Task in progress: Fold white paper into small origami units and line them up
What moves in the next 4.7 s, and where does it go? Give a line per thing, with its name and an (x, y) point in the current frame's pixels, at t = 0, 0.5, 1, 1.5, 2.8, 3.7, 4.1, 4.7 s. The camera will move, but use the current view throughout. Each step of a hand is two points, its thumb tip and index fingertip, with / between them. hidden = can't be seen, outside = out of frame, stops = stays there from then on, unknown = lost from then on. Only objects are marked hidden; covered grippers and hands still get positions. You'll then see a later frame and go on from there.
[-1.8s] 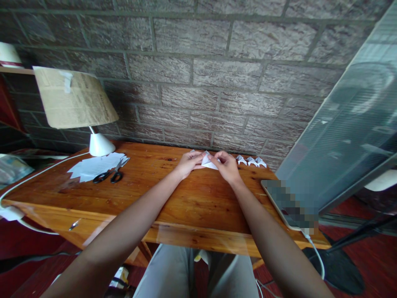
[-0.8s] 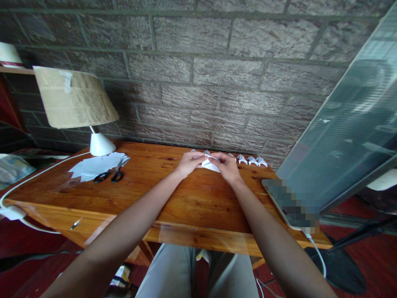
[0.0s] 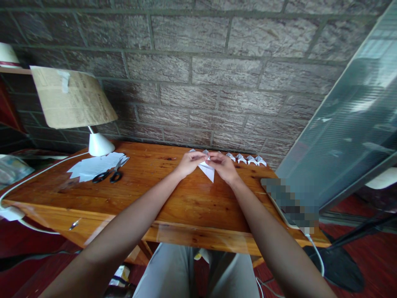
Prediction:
white folded origami paper: (208, 169) (209, 162) (202, 162) (202, 162) (201, 165) (200, 161) (203, 162) (205, 166)
left hand: (208, 157)/(208, 157) (208, 157)/(207, 152) (206, 154)/(206, 152) (207, 155)/(207, 153) (206, 155)/(205, 155) (203, 150)/(202, 151) (204, 152)/(202, 151) (206, 153)/(205, 154)
right hand: (205, 161)/(207, 155) (212, 155)/(212, 153) (209, 156)/(211, 156) (210, 155)/(210, 156) (208, 157)/(206, 160) stops

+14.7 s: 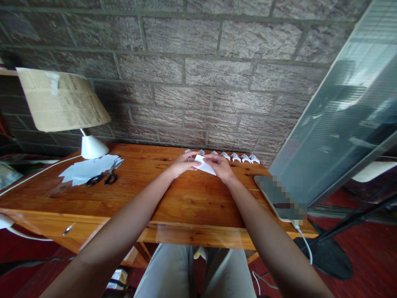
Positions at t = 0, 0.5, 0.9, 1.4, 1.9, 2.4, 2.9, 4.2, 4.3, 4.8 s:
white folded origami paper: (204, 165) (203, 161) (203, 161) (204, 159) (204, 156) (202, 155) (203, 157) (200, 151) (199, 152) (198, 155)
left hand: (201, 164)/(202, 155) (201, 165)/(200, 155) (203, 160)/(203, 161) (201, 157)/(203, 158) (201, 157)/(201, 158) (201, 156)/(200, 155) (202, 159)/(201, 156) (197, 153)/(199, 151) (197, 152)/(199, 151) (201, 155)/(202, 155)

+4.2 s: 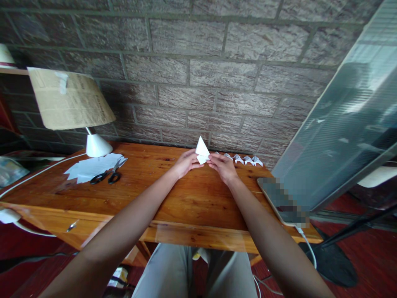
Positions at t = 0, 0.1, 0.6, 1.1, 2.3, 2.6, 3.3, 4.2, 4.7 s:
white folded origami paper: (202, 151) (201, 152) (200, 156) (200, 157) (201, 160) (202, 161) (202, 161) (203, 163) (200, 161)
left hand: (200, 154)/(201, 151) (200, 152)/(202, 152) (203, 155)/(204, 155) (203, 155)/(205, 156) (204, 158)/(204, 160) (205, 159)/(206, 160) (205, 161)/(205, 161) (206, 162)/(206, 163) (204, 158)/(204, 158)

